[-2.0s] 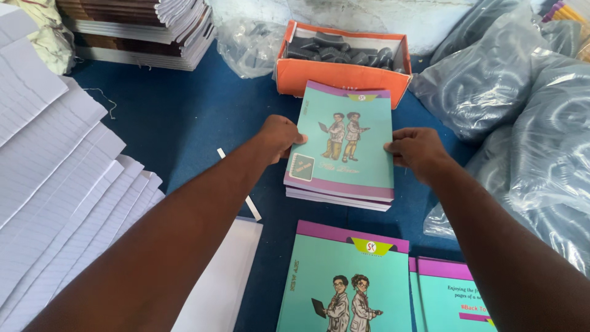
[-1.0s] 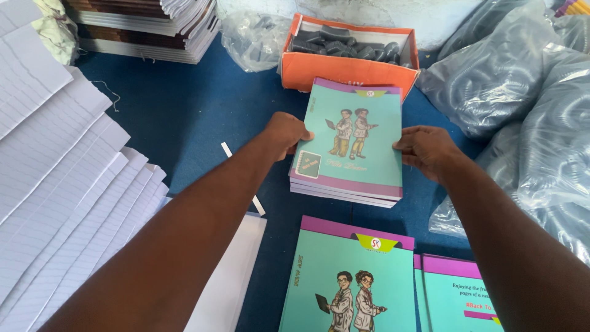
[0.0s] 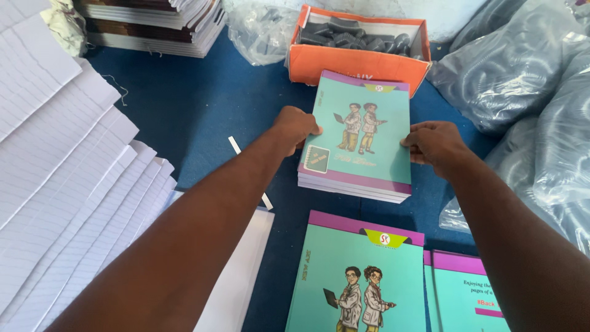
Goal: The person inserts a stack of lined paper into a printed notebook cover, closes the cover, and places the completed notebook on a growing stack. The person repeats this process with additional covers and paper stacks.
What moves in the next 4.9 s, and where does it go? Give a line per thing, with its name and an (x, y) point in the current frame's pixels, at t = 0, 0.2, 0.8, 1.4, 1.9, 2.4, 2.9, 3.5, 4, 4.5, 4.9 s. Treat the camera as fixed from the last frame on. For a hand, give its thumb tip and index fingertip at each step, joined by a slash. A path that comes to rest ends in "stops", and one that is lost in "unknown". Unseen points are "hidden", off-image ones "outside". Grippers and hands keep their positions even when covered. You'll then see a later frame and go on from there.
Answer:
left hand: (320, 128)/(315, 125) (320, 128)/(315, 126) (319, 123)/(308, 122) (318, 128)/(312, 127) (318, 128)/(312, 127) (318, 129)/(311, 128) (316, 128)/(310, 128) (316, 106)/(292, 107) (310, 131)/(293, 117) (316, 148)/(295, 127) (325, 149)/(317, 132)
right hand: (403, 139)/(404, 134) (403, 138)/(404, 133) (402, 139)/(401, 133) (400, 140)/(404, 129) (402, 139)/(402, 132) (401, 139)/(404, 130) (399, 137)/(402, 132) (416, 116)/(425, 121) (411, 145)/(422, 150) (397, 158)/(409, 166) (393, 163)/(401, 162)

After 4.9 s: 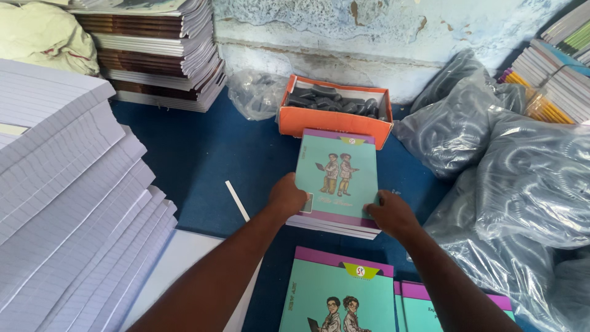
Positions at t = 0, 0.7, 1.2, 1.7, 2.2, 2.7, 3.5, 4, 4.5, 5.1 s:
thin white paper strip: (11, 130) (11, 130) (11, 130) (11, 130) (11, 130) (11, 130) (11, 130) (11, 130) outside outside
left hand: (308, 195)/(302, 180) (309, 196)/(301, 178) (310, 183)/(284, 173) (281, 205)/(271, 188) (281, 290)/(277, 272) (277, 327)/(284, 318) outside outside (25, 172)/(1, 154) (6, 153)/(9, 146)
right hand: (365, 207)/(372, 206) (361, 212)/(370, 212) (367, 202)/(385, 200) (375, 210)/(399, 195) (367, 280)/(378, 263) (347, 326)/(362, 307) outside/(348, 319) (339, 329)/(347, 313) (341, 330)/(352, 312) outside/(352, 314)

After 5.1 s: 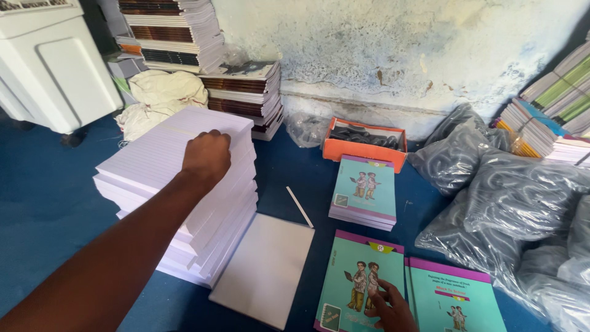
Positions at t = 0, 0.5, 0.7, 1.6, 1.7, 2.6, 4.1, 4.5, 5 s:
thin white paper strip: (182, 132) (230, 138) (243, 161) (297, 259) (304, 247) (289, 167) (282, 197) stops
bundle of lined paper: (175, 148) (175, 148) (175, 148) (175, 148) (175, 148) (175, 148) (175, 148) (175, 148) (191, 143)
left hand: (223, 153)/(223, 151) (253, 162)/(262, 155) (266, 179)/(273, 169) (267, 236)/(270, 231) (264, 241)/(264, 235) (259, 258)/(263, 256) (246, 214)/(252, 197) (201, 157)/(202, 146) (211, 178)/(198, 153)
right hand: (372, 290)/(381, 284) (372, 286)/(380, 280) (370, 283)/(377, 275) (326, 282)/(322, 288) (328, 277)/(324, 284) (299, 185)/(306, 185) (340, 283)/(340, 284) stops

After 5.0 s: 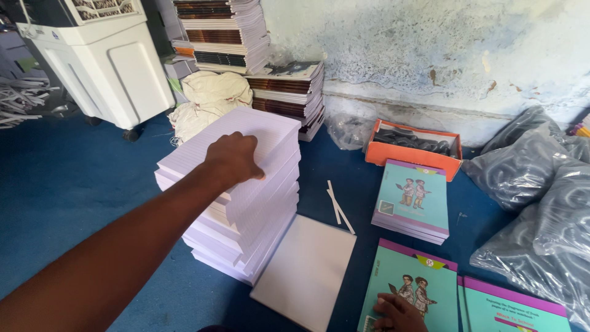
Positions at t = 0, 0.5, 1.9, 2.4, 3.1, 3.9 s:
left hand: (261, 179)/(250, 153) (256, 178)/(248, 152) (246, 158)/(239, 144) (254, 171)/(245, 157) (254, 178)/(247, 156) (252, 179)/(245, 156)

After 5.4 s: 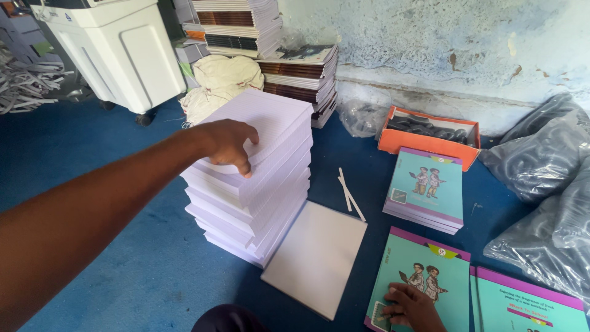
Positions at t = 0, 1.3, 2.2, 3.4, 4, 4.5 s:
left hand: (244, 177)/(252, 144) (248, 157)/(244, 137) (254, 141)/(245, 146) (244, 129)/(241, 138) (251, 132)/(247, 149) (198, 103)/(205, 112)
right hand: (394, 289)/(393, 288) (264, 125)/(261, 139) (260, 133)/(258, 145) (263, 136)/(260, 145) (260, 131)/(263, 143) (275, 136)/(276, 132)

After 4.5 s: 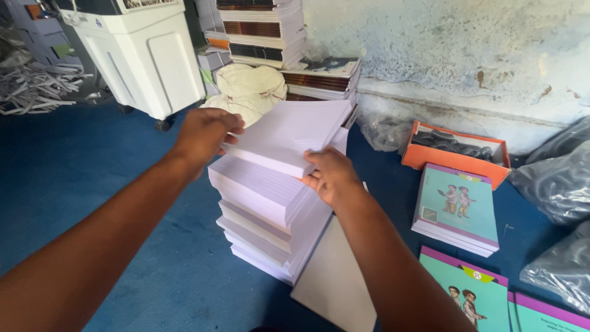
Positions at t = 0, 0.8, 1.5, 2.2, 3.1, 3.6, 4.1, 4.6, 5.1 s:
bundle of lined paper: (290, 134) (418, 159) (461, 278) (440, 302) (420, 294) (420, 299) (422, 299) (444, 313) (417, 305)
teal printed front cover: (464, 301) (464, 301) (464, 301) (464, 301) (498, 331) (501, 330) (516, 331) outside (494, 318)
left hand: (237, 119)/(241, 127) (352, 147)/(363, 165) (425, 265)/(426, 276) (417, 291)/(405, 288) (405, 298)/(388, 285) (400, 300)/(386, 288) (404, 297)/(386, 289) (422, 316)/(412, 300) (429, 320)/(423, 305)
right hand: (306, 152)/(307, 148) (466, 201)/(445, 181) outside/(509, 313) outside outside outside outside outside outside

